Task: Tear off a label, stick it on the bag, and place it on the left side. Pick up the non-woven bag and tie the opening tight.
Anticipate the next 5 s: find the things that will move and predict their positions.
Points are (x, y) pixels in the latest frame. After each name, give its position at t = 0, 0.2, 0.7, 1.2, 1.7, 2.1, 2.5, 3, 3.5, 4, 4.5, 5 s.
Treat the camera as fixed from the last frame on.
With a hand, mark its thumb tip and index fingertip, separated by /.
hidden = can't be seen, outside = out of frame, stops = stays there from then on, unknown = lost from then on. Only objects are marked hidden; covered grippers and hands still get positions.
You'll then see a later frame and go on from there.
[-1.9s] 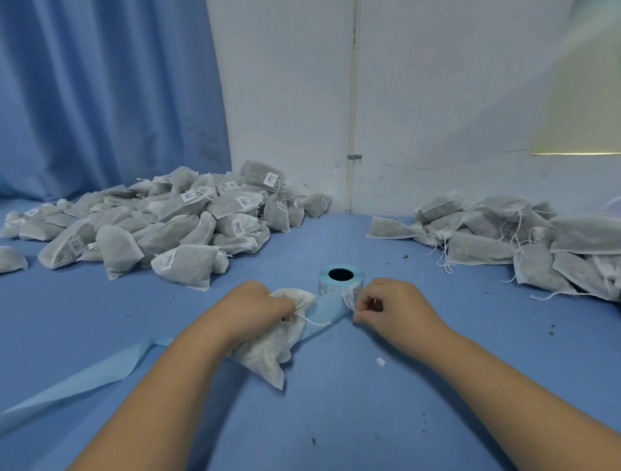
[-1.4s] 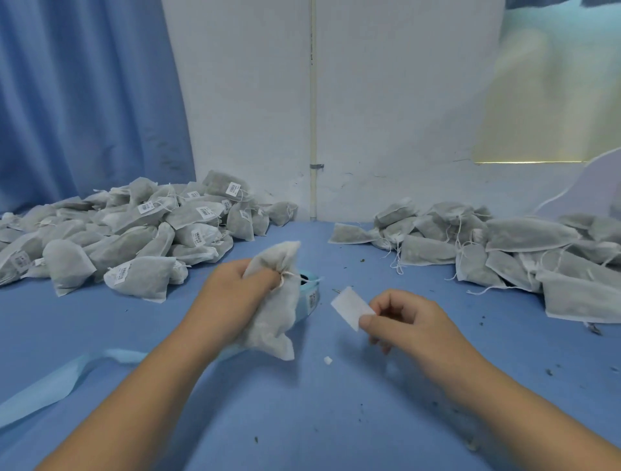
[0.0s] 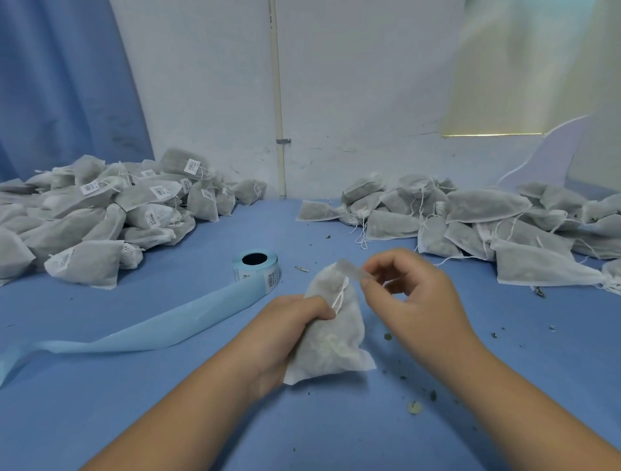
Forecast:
white non-woven drawstring bag: (331, 328) (332, 331) (329, 330) (328, 318) (336, 336) (324, 313) (289, 282) (191, 188) (143, 157) stops
white barcode label: (351, 271) (336, 289) (334, 292) (335, 302) (337, 303) (309, 279) (256, 246) (137, 166) hidden hidden hidden hidden
left hand: (334, 320)/(337, 321) (335, 320)/(343, 317) (338, 301)/(346, 307) (332, 278)/(347, 292) (339, 283)/(346, 296) (309, 268)/(316, 285) (234, 235)/(241, 241) (131, 257)/(129, 235) (196, 256)/(206, 252) (321, 266)/(329, 260) (338, 273)/(346, 268) (339, 275)/(346, 268)
right hand: (360, 279)/(360, 280) (354, 295)/(344, 292) (349, 314)/(328, 308) (327, 303)/(338, 301) (341, 287)/(323, 305) (302, 309)/(301, 311) (262, 290)/(255, 276) (149, 191)/(151, 192) (219, 221)/(209, 218) (365, 261)/(356, 257) (376, 246)/(377, 232) (393, 236)/(393, 230)

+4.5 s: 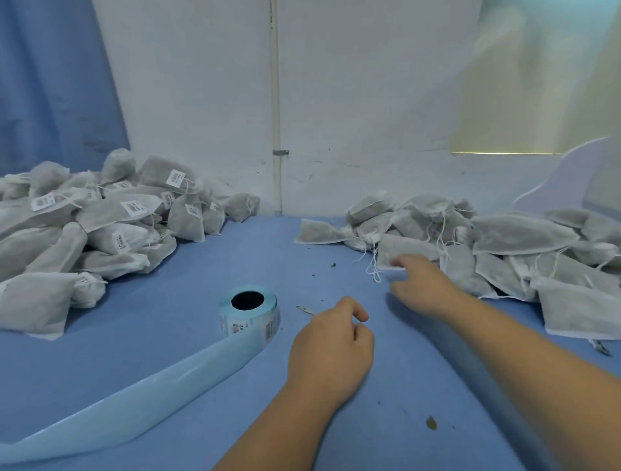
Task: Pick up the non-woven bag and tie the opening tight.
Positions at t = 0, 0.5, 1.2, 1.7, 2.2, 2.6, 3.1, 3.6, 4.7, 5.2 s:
white non-woven drawstring bag: (407, 252) (394, 251) (377, 317) (380, 333) (345, 344) (367, 356) (409, 398) (378, 395) (365, 427) (359, 430)
left hand: (355, 321)/(365, 315) (356, 325)/(363, 313) (376, 330)/(369, 281) (365, 326)/(358, 328) (435, 355)/(425, 321) (436, 347)/(434, 343) (463, 326)/(471, 363) (425, 265)/(445, 292) (428, 317)/(429, 339) (433, 333)/(433, 361)
right hand: (394, 281)/(393, 263) (410, 267)/(407, 258) (375, 350)/(368, 310) (403, 351)/(396, 333) (414, 330)/(424, 357) (455, 313)/(504, 330) (485, 286)/(502, 310) (421, 312)/(434, 329) (452, 299)/(457, 301) (422, 328)/(435, 341)

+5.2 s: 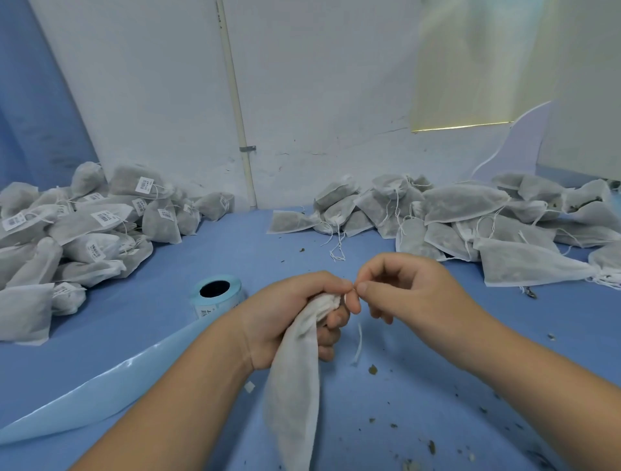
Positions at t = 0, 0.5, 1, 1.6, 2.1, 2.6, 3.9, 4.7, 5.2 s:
white non-woven drawstring bag: (296, 377) (298, 382) (283, 384) (288, 376) (285, 376) (284, 372) (278, 378) (291, 375) (289, 375)
left hand: (355, 292)/(352, 313) (358, 300)/(353, 325) (361, 314)/(356, 329) (350, 296)/(345, 307) (363, 299)/(351, 310) (356, 289)/(346, 306) (351, 306)/(343, 322) (354, 295)/(354, 304) (355, 302)/(347, 310)
right hand: (348, 289)/(355, 297) (359, 311)/(353, 317) (364, 317)/(356, 324) (347, 298)/(346, 303) (357, 302)/(360, 312) (346, 293)/(354, 297) (352, 310)/(350, 321) (352, 308)/(351, 301) (347, 303)/(353, 301)

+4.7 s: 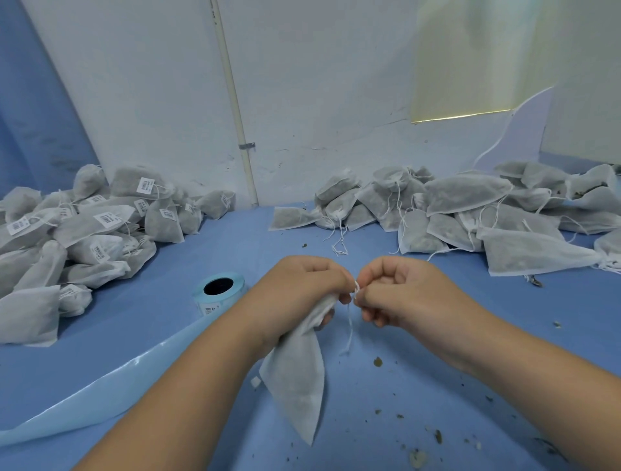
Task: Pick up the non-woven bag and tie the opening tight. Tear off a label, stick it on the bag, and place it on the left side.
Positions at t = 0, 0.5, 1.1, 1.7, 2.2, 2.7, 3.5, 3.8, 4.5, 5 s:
white non-woven drawstring bag: (296, 369) (293, 369) (294, 366) (291, 366) (288, 359) (294, 352) (320, 359) (320, 356) (278, 371) (230, 364)
left hand: (357, 288)/(357, 297) (357, 295)/(350, 303) (353, 283)/(345, 296) (362, 288)/(351, 302) (353, 276)/(347, 292) (354, 276)/(351, 294) (332, 313)/(308, 336) (325, 311)/(321, 334) (290, 329)/(307, 339) (223, 319)/(225, 344)
right hand: (355, 302)/(354, 294) (350, 297)/(356, 294) (351, 283)/(345, 291) (373, 260)/(387, 262) (398, 255)/(400, 259) (397, 246)/(419, 253) (334, 305)/(341, 318) (334, 340)/(326, 344) (296, 379)/(273, 353) (297, 362)/(273, 334)

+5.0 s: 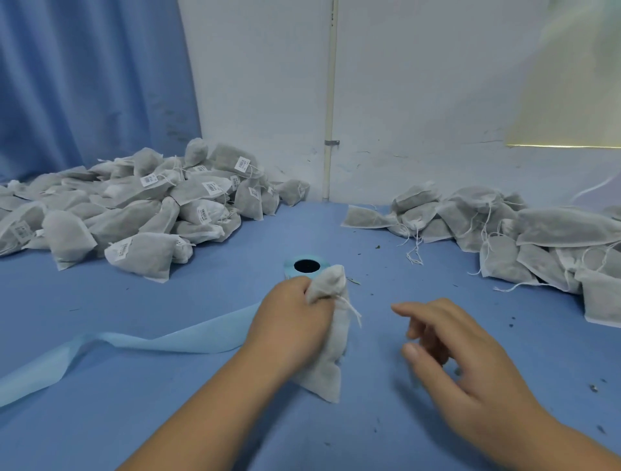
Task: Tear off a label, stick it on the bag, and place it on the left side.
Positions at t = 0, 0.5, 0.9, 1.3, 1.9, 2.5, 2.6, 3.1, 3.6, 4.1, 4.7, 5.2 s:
white non-woven drawstring bag: (325, 335) (294, 334) (283, 334) (276, 337) (284, 341) (275, 339) (274, 338) (312, 341) (333, 357) (331, 329) (332, 329) (339, 333)
white barcode label: hidden hidden (318, 290) (314, 293) (316, 294) (334, 297) (338, 306) (323, 277) (341, 272) (362, 267) (350, 287) (356, 293)
left hand: (322, 295)/(324, 317) (286, 296)/(279, 301) (281, 288)/(271, 297) (276, 293)/(266, 302) (284, 293)/(271, 303) (276, 294)/(261, 305) (276, 289)/(260, 303) (322, 279)/(305, 303) (344, 327)/(344, 325) (330, 304)/(335, 306) (343, 310)/(344, 311) (350, 304)/(362, 309)
right hand: (403, 347)/(386, 317) (325, 289)/(293, 264) (320, 288)/(316, 281) (316, 288)/(301, 270) (317, 295)/(315, 299) (334, 290)/(326, 267) (345, 297)/(334, 270) (337, 293)/(308, 269) (351, 287)/(335, 276) (374, 271)/(368, 255) (346, 298)/(334, 266) (354, 300)/(335, 264)

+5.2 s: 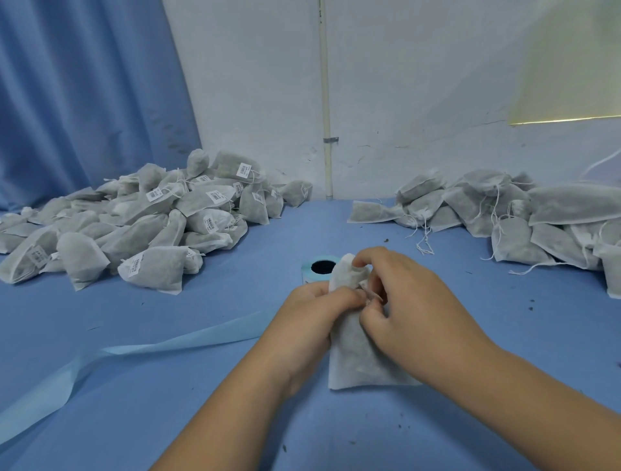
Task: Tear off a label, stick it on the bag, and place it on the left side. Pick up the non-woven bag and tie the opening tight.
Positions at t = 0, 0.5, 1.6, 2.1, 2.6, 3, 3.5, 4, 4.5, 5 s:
white non-woven drawstring bag: (355, 330) (360, 334) (375, 338) (371, 338) (371, 310) (322, 261) (254, 244) (216, 153) stops
white barcode label: (369, 288) hidden (373, 294) (374, 300) (364, 273) (302, 222) (218, 215) hidden hidden hidden
left hand: (364, 301)/(377, 304) (350, 298)/(368, 303) (379, 298)/(384, 300) (373, 309)/(386, 303) (361, 289)/(372, 292) (267, 253)/(301, 251) (176, 261)/(197, 253) (223, 247)/(240, 248) (310, 261)/(320, 270) (415, 273)/(428, 275)
right hand: (368, 296)/(346, 261) (359, 304)/(346, 286) (364, 293)/(369, 289) (368, 290)/(359, 302) (375, 265)/(361, 291) (305, 255)/(303, 260) (228, 227)/(231, 228) (257, 209)/(253, 214) (405, 258)/(391, 258) (433, 269)/(427, 266)

